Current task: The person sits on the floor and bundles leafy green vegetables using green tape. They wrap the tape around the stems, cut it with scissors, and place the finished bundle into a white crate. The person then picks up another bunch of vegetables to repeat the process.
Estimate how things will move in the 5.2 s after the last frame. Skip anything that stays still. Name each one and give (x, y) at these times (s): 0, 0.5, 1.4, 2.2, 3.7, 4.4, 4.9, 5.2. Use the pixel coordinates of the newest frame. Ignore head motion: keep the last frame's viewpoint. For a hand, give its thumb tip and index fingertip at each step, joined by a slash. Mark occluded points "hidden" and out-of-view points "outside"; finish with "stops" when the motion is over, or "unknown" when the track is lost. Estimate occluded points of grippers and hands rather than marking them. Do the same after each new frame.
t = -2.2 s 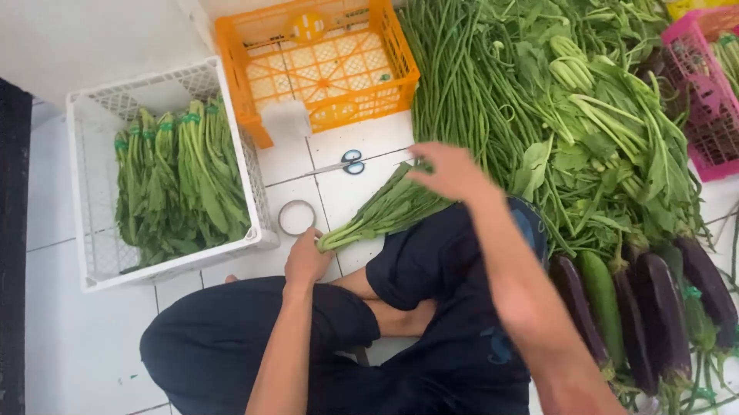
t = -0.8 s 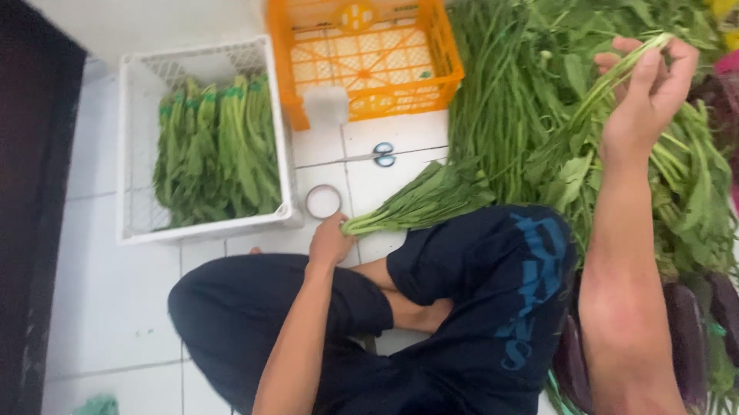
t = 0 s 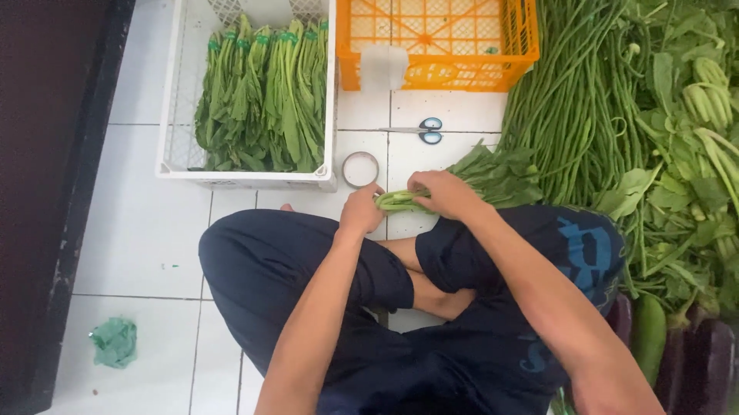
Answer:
roll of green tape: (360, 169) (360, 169) (360, 169) (360, 169) (359, 173) (394, 163) (399, 166) (401, 168)
left hand: (382, 213)/(381, 194) (382, 210)/(381, 192) (386, 205)/(389, 202) (385, 206)/(387, 203) (366, 190)/(368, 184) (398, 175)/(397, 177) (403, 179)/(405, 173) (402, 195)/(407, 175)
right hand: (418, 198)/(413, 189) (407, 204)/(410, 202) (429, 187)/(444, 191) (421, 205)/(421, 203) (420, 180)/(423, 176) (400, 173)/(399, 149) (394, 182)/(403, 146) (398, 183)/(409, 147)

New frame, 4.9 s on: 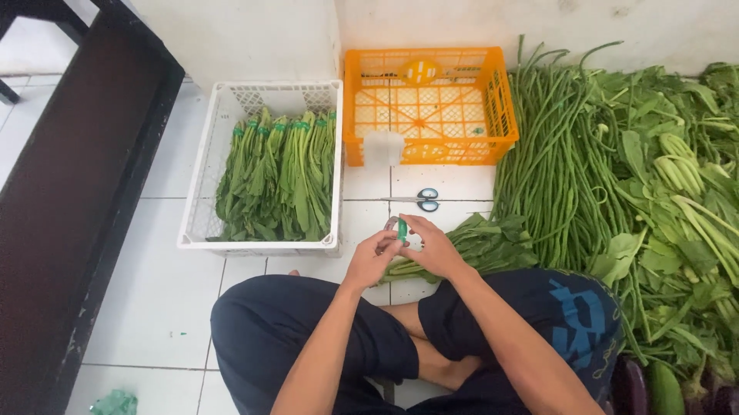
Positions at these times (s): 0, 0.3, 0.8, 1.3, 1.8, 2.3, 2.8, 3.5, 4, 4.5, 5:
left hand: (401, 244)/(402, 237) (400, 258)/(405, 239) (398, 254)/(402, 240) (402, 254)/(406, 241) (400, 252)/(408, 243) (402, 253)/(408, 239) (403, 255)/(409, 237) (403, 255)/(407, 238) (398, 249)/(399, 237) stops
right hand: (392, 246)/(400, 212) (396, 248)/(404, 212) (403, 243)/(396, 224) (395, 243)/(401, 231) (394, 243)/(400, 233) (395, 241)/(401, 235) (396, 241)/(403, 236) (395, 241)/(404, 239) (406, 235)/(401, 227) (410, 233)/(405, 231) (409, 236)/(409, 237)

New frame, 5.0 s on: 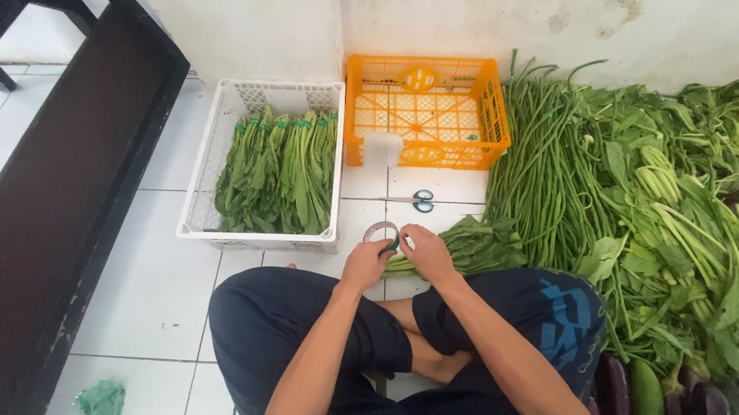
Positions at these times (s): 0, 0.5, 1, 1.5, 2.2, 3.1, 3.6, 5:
right hand: (403, 237)/(403, 238) (399, 246)/(400, 247) (400, 243)/(397, 235) (397, 238)/(399, 234) (404, 231)/(402, 231) (410, 229)/(414, 210) (411, 228)/(413, 213) (411, 225)/(419, 221)

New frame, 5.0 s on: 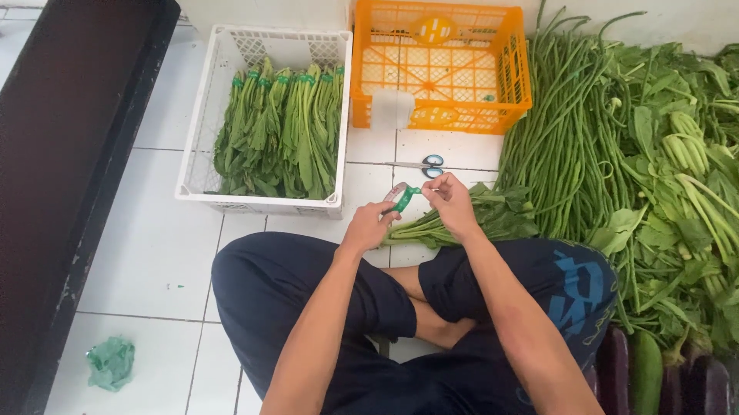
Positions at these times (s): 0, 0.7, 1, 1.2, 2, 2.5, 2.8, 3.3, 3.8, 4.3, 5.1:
roll of green tape: (396, 199) (383, 201) (379, 200) (379, 199) (376, 204) (388, 212) (393, 216) (393, 217) (394, 216) (393, 210) (385, 209)
left hand: (393, 213)/(400, 213) (385, 211)/(389, 211) (385, 208)/(388, 210) (385, 209)/(388, 210) (383, 210)/(384, 208) (391, 217)/(394, 198) (395, 220)/(403, 209) (397, 221)/(403, 208) (398, 217)/(403, 206) (396, 212)/(399, 202) (389, 203)/(391, 191)
right hand: (422, 192)/(432, 188) (412, 206)/(423, 203) (410, 210)/(423, 207) (410, 211)/(422, 208) (410, 215)/(423, 211) (424, 191)/(437, 195) (426, 188)/(438, 192) (422, 181)/(431, 181) (422, 172)/(423, 170) (424, 173)/(425, 170) (437, 182)/(442, 176)

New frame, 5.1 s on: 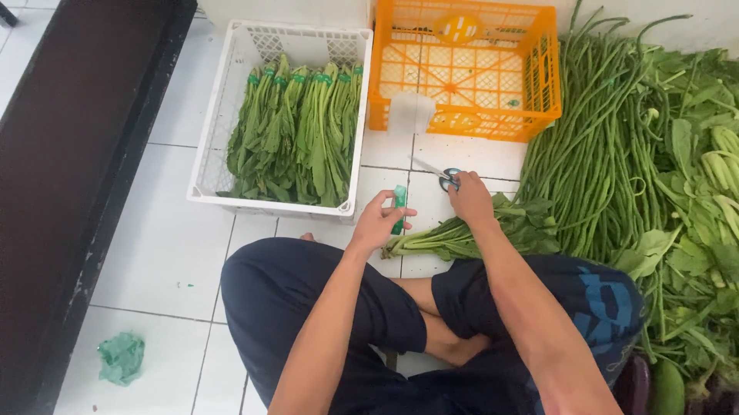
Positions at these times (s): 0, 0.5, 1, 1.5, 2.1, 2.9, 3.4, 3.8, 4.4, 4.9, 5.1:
roll of green tape: (397, 216) (401, 216) (401, 217) (400, 211) (393, 211) (398, 215) (394, 215) (388, 206) (378, 175) (389, 170) (389, 170)
blue-handled scissors: (440, 174) (444, 176) (441, 176) (445, 174) (439, 202) (431, 209) (448, 193) (469, 173) stops
small piece of green tape: hidden hidden hidden hidden hidden hidden (397, 183) (395, 184) (399, 193) (400, 199) (399, 201)
left hand: (401, 209)/(404, 197) (404, 211)/(408, 197) (406, 212)/(408, 198) (406, 213)/(407, 194) (399, 211)/(397, 188) (404, 217)/(404, 192) (399, 214)/(392, 185) (396, 211)/(390, 185) (404, 205)/(393, 192) (405, 211)/(401, 206) (404, 211)/(401, 205)
right hand: (452, 188)/(458, 181) (453, 190)/(460, 185) (455, 189)/(460, 183) (450, 198)/(462, 180) (450, 219)/(453, 206) (449, 218)/(449, 209) (459, 207)/(468, 203) (464, 196)/(463, 190) (447, 198)/(444, 189) (435, 207)/(432, 200) (430, 207)/(426, 199)

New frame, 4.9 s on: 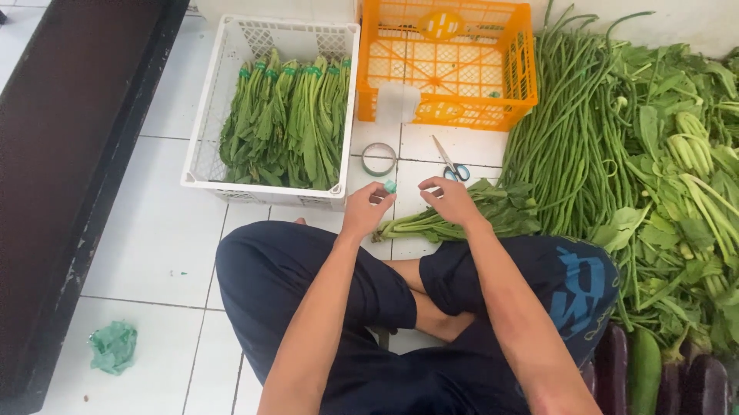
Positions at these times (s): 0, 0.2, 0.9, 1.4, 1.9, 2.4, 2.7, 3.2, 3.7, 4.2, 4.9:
small piece of green tape: (390, 187) (389, 189) (396, 192) (397, 192) (400, 194) (401, 193) (401, 192) (403, 192) (405, 191) (405, 192) (406, 185)
right hand: (423, 194)/(420, 188) (419, 193)/(415, 187) (403, 196)/(395, 184) (403, 192)/(400, 186) (405, 193)/(398, 188) (406, 193)/(402, 187) (408, 191)/(402, 187) (408, 188)/(403, 185) (410, 190)/(403, 186) (412, 191)/(407, 189) (410, 186)/(408, 181)

